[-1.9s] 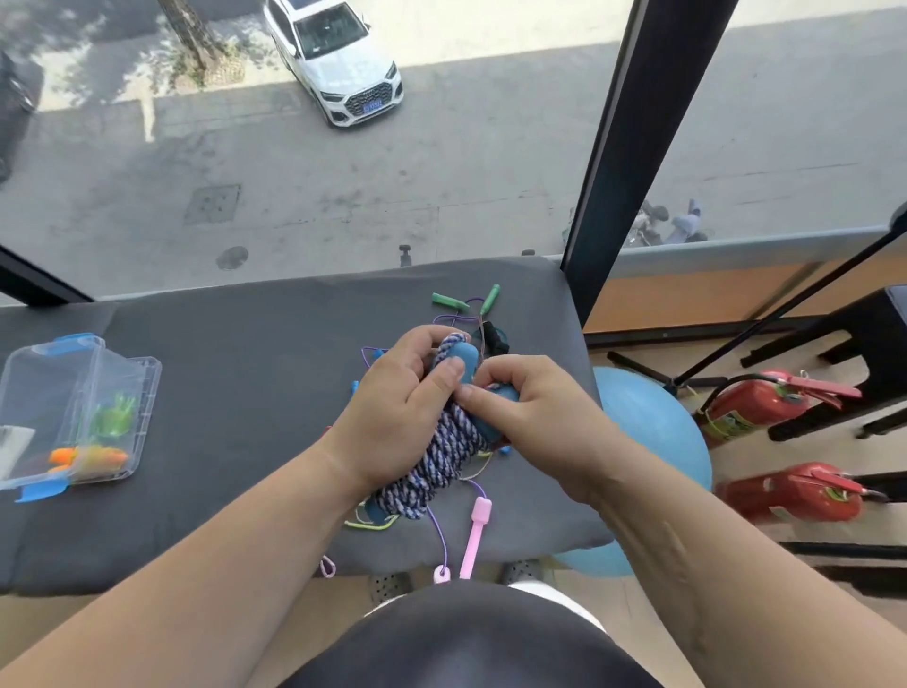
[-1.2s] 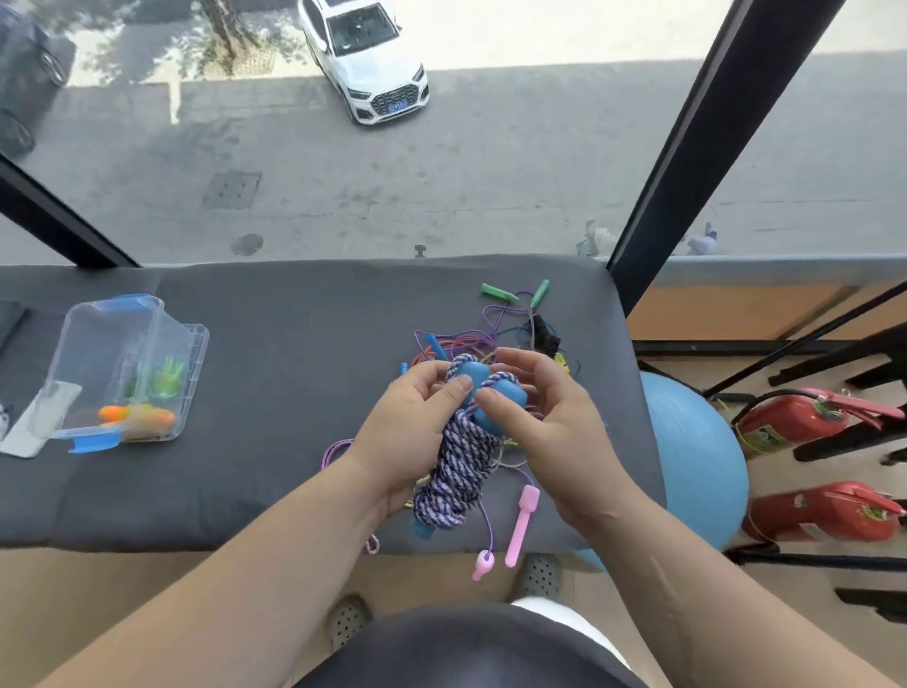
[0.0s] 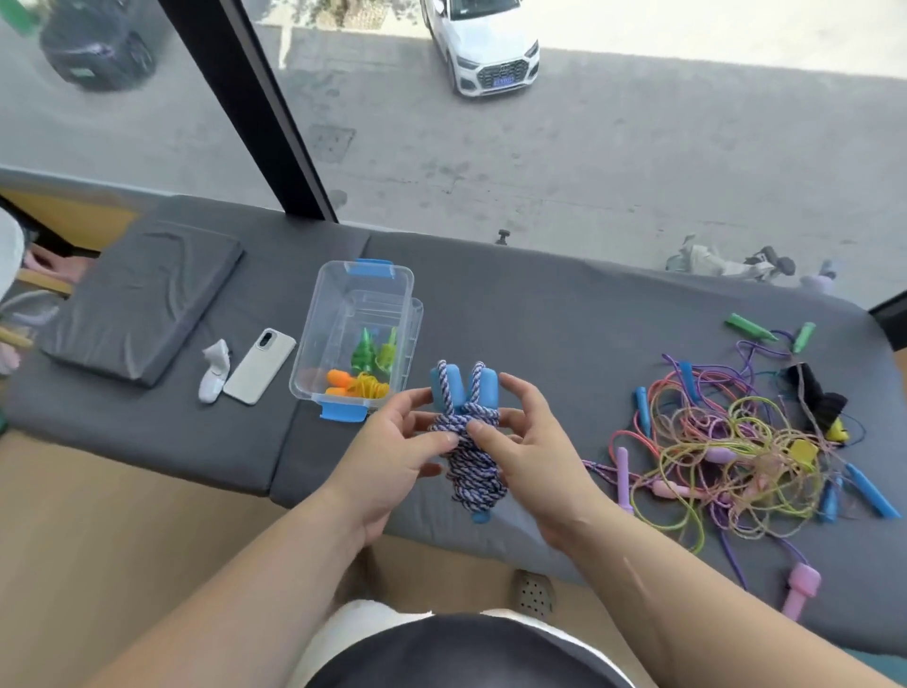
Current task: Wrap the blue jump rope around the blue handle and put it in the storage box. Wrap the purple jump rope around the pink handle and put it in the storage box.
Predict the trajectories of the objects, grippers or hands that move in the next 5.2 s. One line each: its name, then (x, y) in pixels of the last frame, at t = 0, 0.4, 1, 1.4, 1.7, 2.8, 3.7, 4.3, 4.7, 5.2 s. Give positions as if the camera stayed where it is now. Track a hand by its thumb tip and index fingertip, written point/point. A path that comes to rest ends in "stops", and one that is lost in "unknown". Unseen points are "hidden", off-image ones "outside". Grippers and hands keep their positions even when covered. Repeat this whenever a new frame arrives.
blue-handled striped jump rope: (471, 441) (317, 375) (357, 322) (344, 312) (342, 320) (353, 332) stops
purple jump rope with pink handles: (796, 584) (796, 584) (796, 584) (796, 584) (796, 584) (796, 584) (796, 584) (796, 584) (783, 609) (772, 628)
left hand: (452, 436)/(449, 393) (305, 356)/(310, 343) (302, 316)/(313, 297) (300, 345)/(314, 303) (298, 346)/(311, 308) (495, 485)/(496, 461) (681, 532)/(670, 524) (682, 536)/(653, 514) (674, 538)/(636, 523) (684, 539)/(648, 514)
right hand: (470, 422)/(489, 377) (313, 359)/(337, 340) (341, 314)/(378, 304) (336, 313)/(354, 307) (334, 333)/(351, 310) (562, 563)/(589, 548) (804, 608)/(803, 596) (793, 558)/(783, 544) (748, 588)/(768, 570) (736, 575)/(749, 581)

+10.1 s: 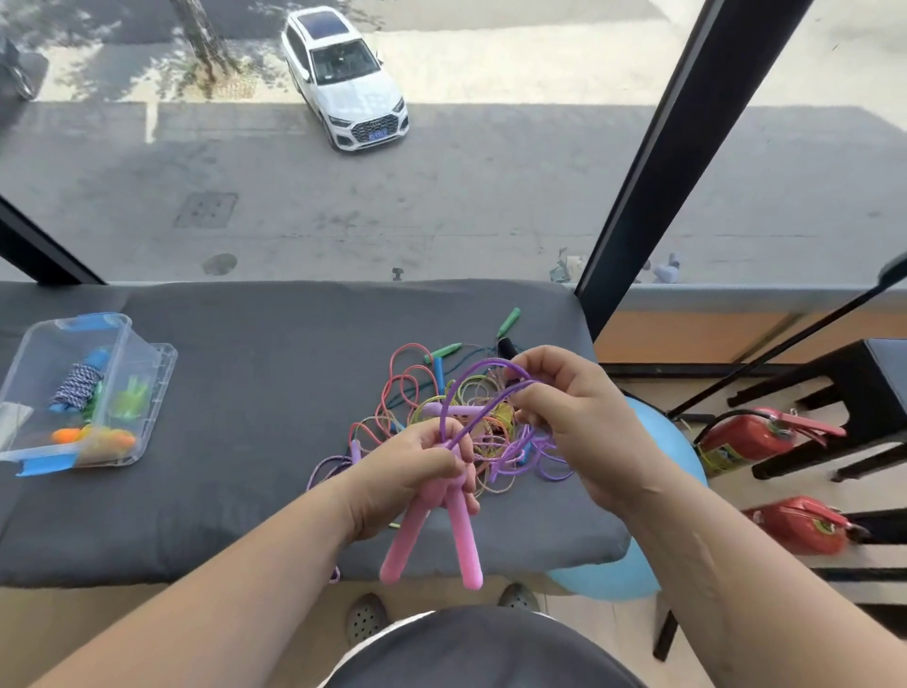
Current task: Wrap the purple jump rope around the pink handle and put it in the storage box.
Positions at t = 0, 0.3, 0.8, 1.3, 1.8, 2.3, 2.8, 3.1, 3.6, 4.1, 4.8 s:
purple jump rope with pink handles: (439, 499) (457, 469) (439, 431) (421, 394) (417, 357) (406, 345) (397, 348) (399, 358) (415, 368) (413, 377) (440, 402)
left hand: (460, 478)/(469, 461) (477, 499)/(493, 438) (443, 464)/(478, 419) (454, 365)/(458, 336) (452, 340)/(437, 311) (435, 330)/(422, 295) (437, 322)/(417, 294) (435, 332)/(413, 305) (457, 360)/(452, 321) (447, 365)/(426, 342) (444, 381)/(405, 357)
right hand: (517, 398)/(502, 387) (534, 362)/(529, 370) (509, 382)/(506, 401) (455, 410)/(472, 436) (440, 400)/(460, 415) (424, 407)/(448, 341) (424, 411)/(448, 409) (426, 416)/(443, 376) (454, 425)/(469, 411) (444, 422)/(459, 390) (489, 428)/(499, 416)

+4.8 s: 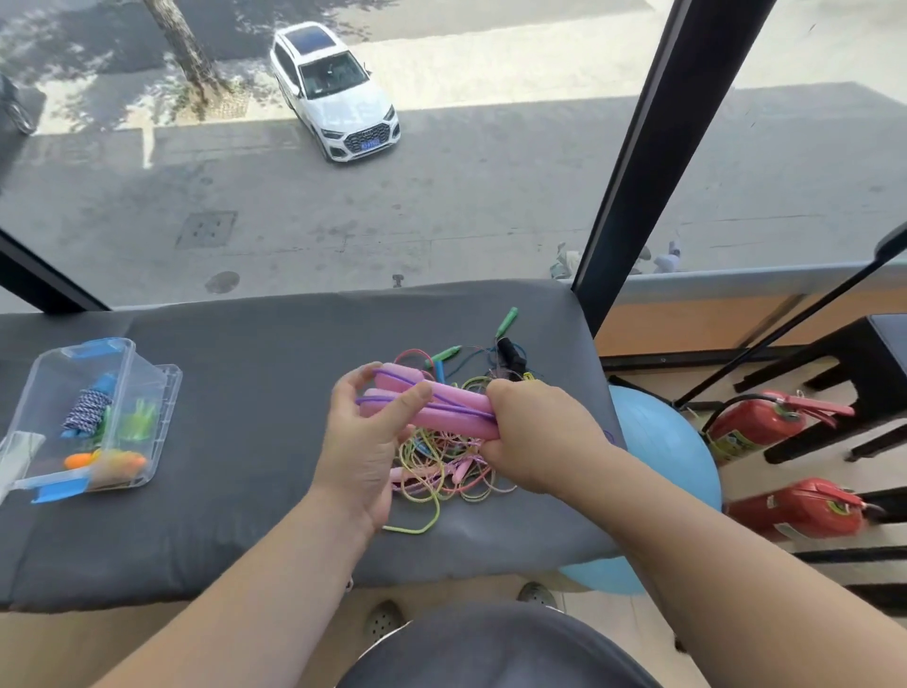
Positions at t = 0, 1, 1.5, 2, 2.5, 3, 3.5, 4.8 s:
purple jump rope with pink handles: (434, 406) (465, 464) (467, 463) (447, 450) (458, 447) (451, 497) (456, 431) (459, 428)
left hand: (434, 384)/(397, 363) (482, 487)/(463, 481) (478, 482)/(458, 466) (450, 475)/(451, 471) (458, 486)/(461, 468) (428, 521)/(422, 500) (447, 467)/(450, 455) (457, 467)/(451, 452)
right hand: (484, 428)/(494, 415) (500, 463)/(487, 395) (506, 435)/(506, 420) (532, 431)/(514, 375) (511, 443)/(514, 445) (507, 430)/(506, 436) (522, 439)/(547, 451) (514, 433)/(538, 446)

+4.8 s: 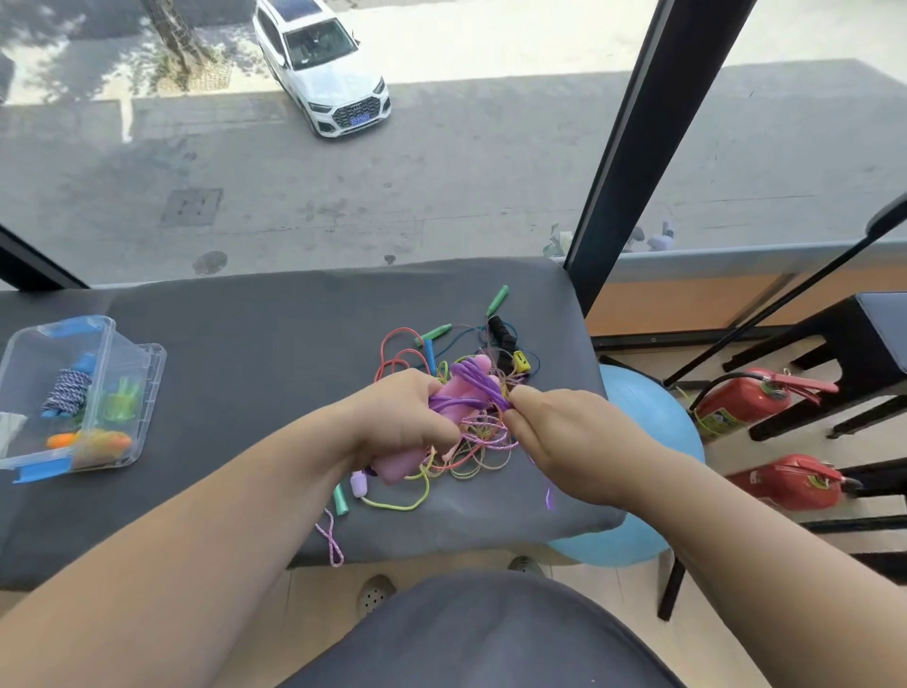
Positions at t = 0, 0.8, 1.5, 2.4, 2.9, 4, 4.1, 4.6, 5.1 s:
purple jump rope with pink handles: (446, 404) (476, 486) (468, 421) (471, 395) (489, 478) (468, 393) (475, 392) (473, 395) (493, 369)
left hand: (444, 444)/(438, 429) (454, 511)/(450, 484) (456, 437)/(445, 437) (469, 440)/(476, 422) (467, 513)/(464, 481) (470, 437)/(459, 416) (474, 440)/(463, 422) (482, 449)/(484, 420) (505, 390)/(482, 385)
right hand: (502, 408)/(526, 421) (502, 419)/(514, 423) (483, 419)/(506, 432) (526, 397)/(532, 428) (515, 450)/(514, 447) (518, 407)/(531, 438) (527, 412)/(530, 448) (488, 376)/(475, 359) (512, 365)/(500, 338)

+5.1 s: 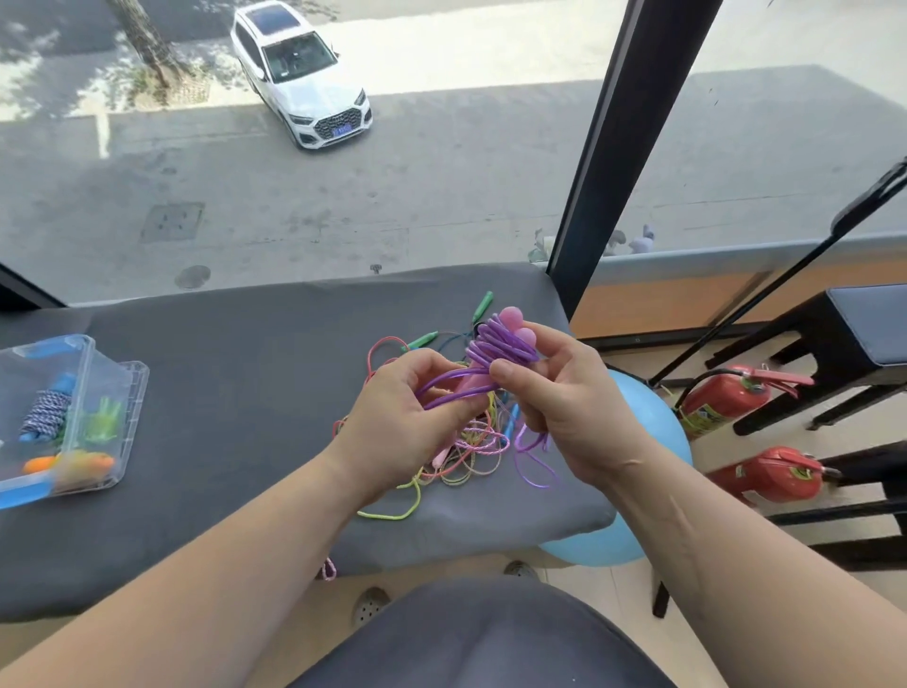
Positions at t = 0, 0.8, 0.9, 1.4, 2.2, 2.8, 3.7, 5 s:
purple jump rope with pink handles: (479, 376) (490, 380) (495, 377) (490, 351) (497, 346) (484, 408) (465, 387) (449, 437)
left hand: (491, 396)/(469, 392) (485, 386)/(473, 403) (493, 405)/(486, 389) (479, 375)/(469, 352) (492, 358)/(477, 335) (458, 414)/(466, 391) (460, 386)/(438, 376) (445, 431)/(433, 429)
right hand: (497, 371)/(485, 345) (504, 354)/(490, 360) (512, 347)/(505, 362) (521, 328)/(505, 334) (533, 346)/(524, 320) (518, 417)/(523, 428) (513, 395)/(487, 376) (470, 400)/(475, 417)

